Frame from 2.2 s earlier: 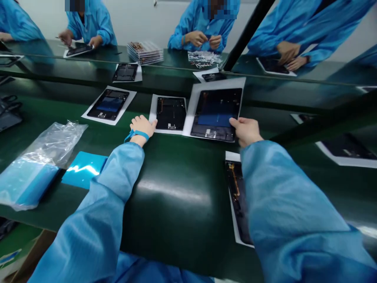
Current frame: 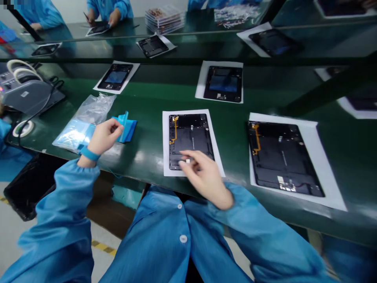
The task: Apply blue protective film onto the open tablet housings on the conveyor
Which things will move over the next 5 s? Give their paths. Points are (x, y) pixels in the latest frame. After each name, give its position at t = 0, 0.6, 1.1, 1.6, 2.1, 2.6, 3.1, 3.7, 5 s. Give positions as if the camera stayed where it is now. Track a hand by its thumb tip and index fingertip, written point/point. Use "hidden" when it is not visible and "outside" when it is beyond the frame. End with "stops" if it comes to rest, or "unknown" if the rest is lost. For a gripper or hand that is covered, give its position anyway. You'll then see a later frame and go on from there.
blue protective film: (122, 126) (160, 148) (124, 125) (138, 127) (158, 152) (181, 161) (195, 139) (201, 141) (202, 144)
pale blue film backing sheet: hidden hidden (152, 164) (130, 187) hidden hidden hidden hidden hidden
left hand: (125, 130)/(123, 134) (165, 166)/(160, 170) (116, 123)/(112, 123) (129, 137)/(121, 139) (167, 174)/(169, 173) (174, 153)/(172, 152) (173, 145)/(173, 147) (175, 148)/(174, 153) (176, 149)/(174, 153)
right hand: (180, 160)/(179, 151) (161, 172)/(159, 167) (161, 181)/(160, 182) (117, 198)/(125, 198) (172, 167)/(170, 178) (188, 157)/(190, 160) (203, 136)/(211, 139) (206, 137)/(216, 142) (208, 141)/(217, 143)

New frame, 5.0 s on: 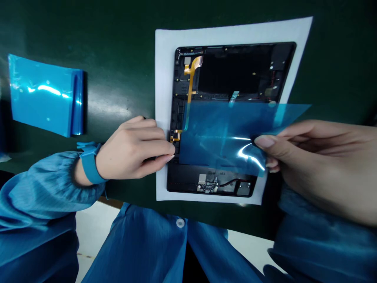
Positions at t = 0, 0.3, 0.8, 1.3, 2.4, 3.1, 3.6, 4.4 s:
open black tablet housing on white sheet: (225, 119) (225, 119) (225, 119) (225, 119) (225, 119) (225, 119) (225, 119) (203, 135)
blue protective film: (229, 137) (229, 137) (227, 135) (222, 135) (222, 133) (222, 146) (214, 145) (207, 140)
left hand: (173, 155)/(168, 156) (172, 155)/(167, 156) (172, 155)/(167, 156) (171, 154)/(168, 154) (223, 135)/(233, 132) (146, 101)/(166, 79) (145, 101)/(166, 77) (192, 44)/(189, 49)
right hand: (248, 137)/(265, 141) (248, 138)/(266, 141) (251, 136)/(265, 142) (246, 139)/(255, 141) (313, 105)/(284, 126) (175, 162)/(175, 127) (197, 146)/(215, 102) (240, 144)/(235, 114)

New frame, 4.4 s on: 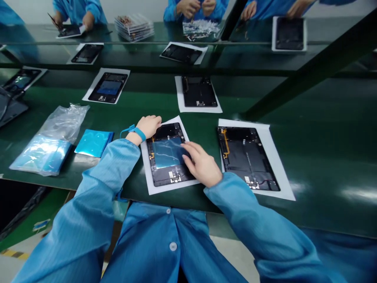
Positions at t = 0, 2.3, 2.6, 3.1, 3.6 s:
open black tablet housing on white sheet: (169, 153) (206, 93) stops
open black tablet housing on white sheet: (199, 91) (172, 95) (174, 129) (177, 147) (177, 147)
blue protective film: (168, 153) (206, 94) stops
blue protective film: (92, 143) (92, 143) (95, 142) (100, 139) (98, 142)
left hand: (159, 124)/(159, 125) (155, 126)/(153, 116) (117, 136)/(108, 132) (108, 148)/(101, 147) (101, 142)/(97, 144)
right hand: (184, 155)/(179, 144) (184, 97)/(185, 99) (191, 137)/(198, 146) (200, 160)/(201, 157) (164, 182)/(161, 177)

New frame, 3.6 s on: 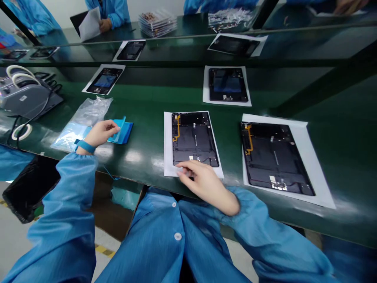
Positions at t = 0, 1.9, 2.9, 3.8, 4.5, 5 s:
blue protective film: (118, 130) (134, 122) (170, 156) (195, 136) (196, 140) (195, 140)
left hand: (122, 130)/(118, 132) (122, 127)/(121, 131) (160, 149)/(158, 150) (174, 167)/(171, 163) (176, 164)/(170, 164) (176, 164)/(170, 163)
right hand: (179, 171)/(176, 166) (117, 189)/(119, 182) (181, 154)/(171, 147) (205, 136)/(211, 141) (205, 140)/(215, 145) (204, 140)/(214, 145)

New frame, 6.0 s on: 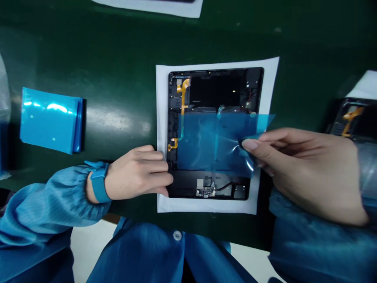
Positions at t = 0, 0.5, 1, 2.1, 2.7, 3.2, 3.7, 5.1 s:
open black tablet housing on white sheet: (213, 133) (213, 133) (213, 133) (213, 133) (213, 133) (213, 133) (203, 139) hidden
blue protective film: (218, 143) (216, 141) (216, 140) (211, 139) (207, 136) (202, 135) (200, 135) hidden
left hand: (174, 193)/(166, 181) (175, 195)/(165, 181) (175, 197)/(174, 174) (163, 116)/(171, 89) (164, 119)/(168, 95) (162, 117)/(166, 93) (186, 67)/(180, 54) (166, 75)/(161, 67)
right hand: (240, 142)/(249, 142) (238, 142)/(244, 142) (240, 137)/(243, 132) (196, 162)/(189, 142) (184, 155)/(187, 122) (201, 138)/(216, 102) (217, 167)/(218, 138) outside

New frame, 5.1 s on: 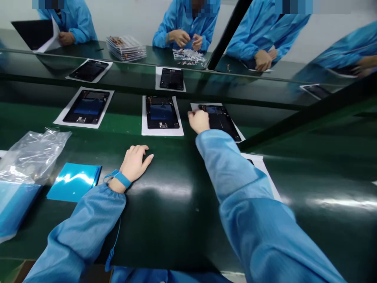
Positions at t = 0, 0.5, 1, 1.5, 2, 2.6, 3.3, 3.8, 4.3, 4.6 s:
open black tablet housing on white sheet: (219, 122) (207, 133) (192, 145) (182, 196) stops
blue protective film: (73, 182) (73, 182) (73, 182) (82, 180) (109, 209) (129, 235) (65, 172) (110, 225) (143, 263) (160, 261)
left hand: (151, 155)/(149, 151) (152, 154)/(149, 150) (136, 157)/(135, 154) (97, 185)/(86, 184) (105, 217)/(96, 221) (140, 256)/(129, 258) (51, 201)/(43, 187) (99, 251)/(88, 267) (139, 261)/(148, 248) (144, 256)/(142, 259)

